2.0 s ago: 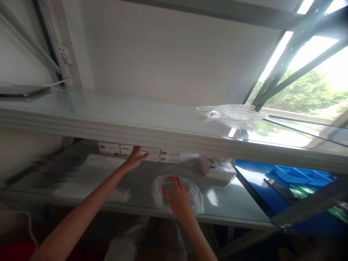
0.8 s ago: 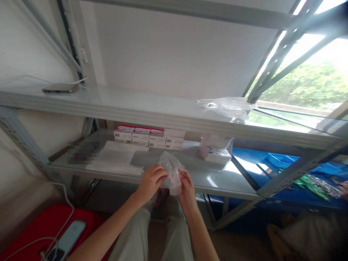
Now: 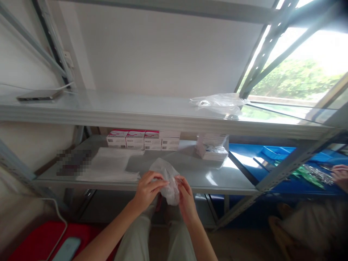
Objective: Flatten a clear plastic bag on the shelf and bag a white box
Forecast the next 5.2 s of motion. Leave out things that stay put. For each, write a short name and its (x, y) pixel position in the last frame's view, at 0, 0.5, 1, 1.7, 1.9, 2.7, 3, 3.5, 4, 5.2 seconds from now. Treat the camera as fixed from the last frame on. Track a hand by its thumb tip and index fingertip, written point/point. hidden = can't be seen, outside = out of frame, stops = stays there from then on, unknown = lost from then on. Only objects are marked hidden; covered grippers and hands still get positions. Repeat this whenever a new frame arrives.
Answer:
clear plastic bag: (167, 181) (171, 177) (155, 193) (155, 182) (157, 179) (167, 164) (166, 161) (167, 163) (171, 166) (175, 172)
left hand: (165, 183)/(169, 183) (137, 169)/(139, 168) (133, 168)/(136, 167) (133, 159)/(134, 160) (135, 159)/(136, 160) (148, 150)/(146, 147) (154, 163)/(153, 168) (158, 163)/(159, 168) (151, 165)/(150, 166) (158, 179)/(154, 181)
right hand: (177, 182)/(177, 178) (203, 173)/(201, 173) (180, 185)/(174, 179) (192, 187)/(191, 178) (196, 177)/(195, 181) (186, 172)/(195, 167) (166, 173)/(179, 162) (171, 172)/(170, 168) (192, 172)/(192, 172) (208, 188)/(208, 187)

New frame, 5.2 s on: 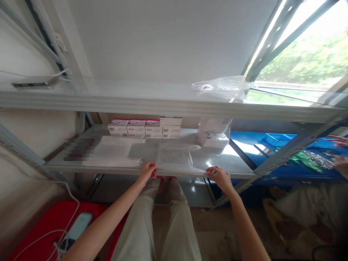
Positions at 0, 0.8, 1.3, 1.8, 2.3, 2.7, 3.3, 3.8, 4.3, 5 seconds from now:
clear plastic bag: (175, 158) (173, 154) (181, 156) (177, 157) (176, 158) (177, 158) (174, 155) (170, 153) (174, 154) (171, 151)
left hand: (159, 164)/(155, 167) (171, 152)/(169, 146) (173, 154)/(168, 147) (172, 154)/(166, 147) (161, 163)/(163, 170) (162, 167)/(164, 176) (157, 158)/(157, 159) (162, 160)/(161, 153) (168, 163)/(164, 154) (164, 150)/(158, 143)
right hand: (207, 172)/(207, 172) (174, 153)/(175, 147) (197, 149)/(199, 142) (180, 154)/(181, 149) (216, 180)/(211, 185) (208, 171)/(207, 177) (203, 160)/(203, 162) (179, 160)/(180, 152) (193, 162)/(195, 155) (178, 146)/(179, 141)

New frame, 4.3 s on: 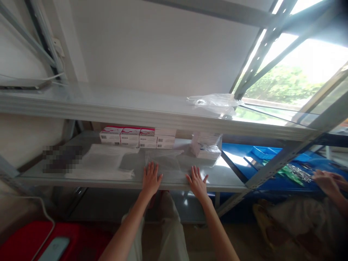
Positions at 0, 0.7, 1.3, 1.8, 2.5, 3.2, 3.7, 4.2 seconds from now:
clear plastic bag: (167, 166) (164, 162) (166, 165) (167, 164) (165, 174) (101, 163) (98, 163) (98, 164)
left hand: (161, 175)/(157, 165) (158, 161)/(152, 154) (155, 175)/(156, 164) (155, 184)/(154, 172) (146, 184)/(149, 191) (92, 170)/(91, 172) (98, 172)/(107, 181) (98, 172)/(107, 181)
right hand: (186, 175)/(189, 167) (172, 157)/(172, 152) (146, 156)/(141, 150) (147, 153)/(144, 149) (150, 153)/(154, 154) (98, 140)/(101, 140) (89, 146)/(94, 145) (92, 144)/(96, 145)

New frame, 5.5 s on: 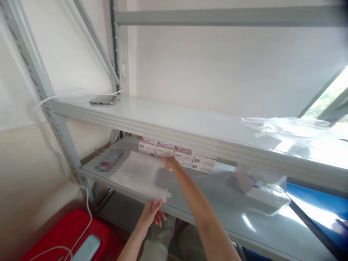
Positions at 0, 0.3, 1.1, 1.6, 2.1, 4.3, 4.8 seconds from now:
clear plastic bag: (262, 188) (262, 188) (262, 188) (262, 188) (262, 188) (211, 188) (208, 188)
stack of white and blue boxes: (264, 195) (264, 195) (264, 195) (264, 195) (264, 195) (233, 201) (237, 212)
left hand: (163, 198)/(166, 205) (164, 196)/(165, 203) (161, 199)/(161, 212) (156, 202)/(167, 186) (154, 193)/(159, 189) (209, 205)/(202, 193) (206, 192)/(205, 185)
right hand: (166, 171)/(161, 162) (164, 170)/(162, 164) (163, 170)/(164, 157) (156, 201)/(159, 185) (158, 196)/(160, 190) (239, 210)/(236, 202) (228, 194)/(227, 183)

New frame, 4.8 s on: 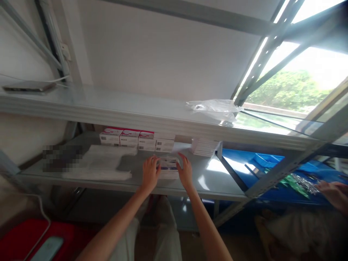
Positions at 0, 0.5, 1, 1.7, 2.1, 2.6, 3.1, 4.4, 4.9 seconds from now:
clear plastic bag: (168, 163) (166, 164) (162, 163) (163, 166) (169, 162) (163, 166) (167, 174) stops
left hand: (160, 165)/(159, 160) (159, 162)/(159, 162) (153, 161)/(156, 160) (157, 164)/(161, 166) (157, 168)/(164, 165) (150, 173)/(153, 176) (150, 163)/(151, 163) (151, 169)/(152, 164) (147, 174)/(151, 167)
right hand: (177, 163)/(177, 155) (172, 161)/(170, 162) (170, 160)/(167, 158) (170, 164)/(168, 163) (178, 168)/(174, 164) (172, 172)/(175, 175) (184, 170)/(181, 167) unknown

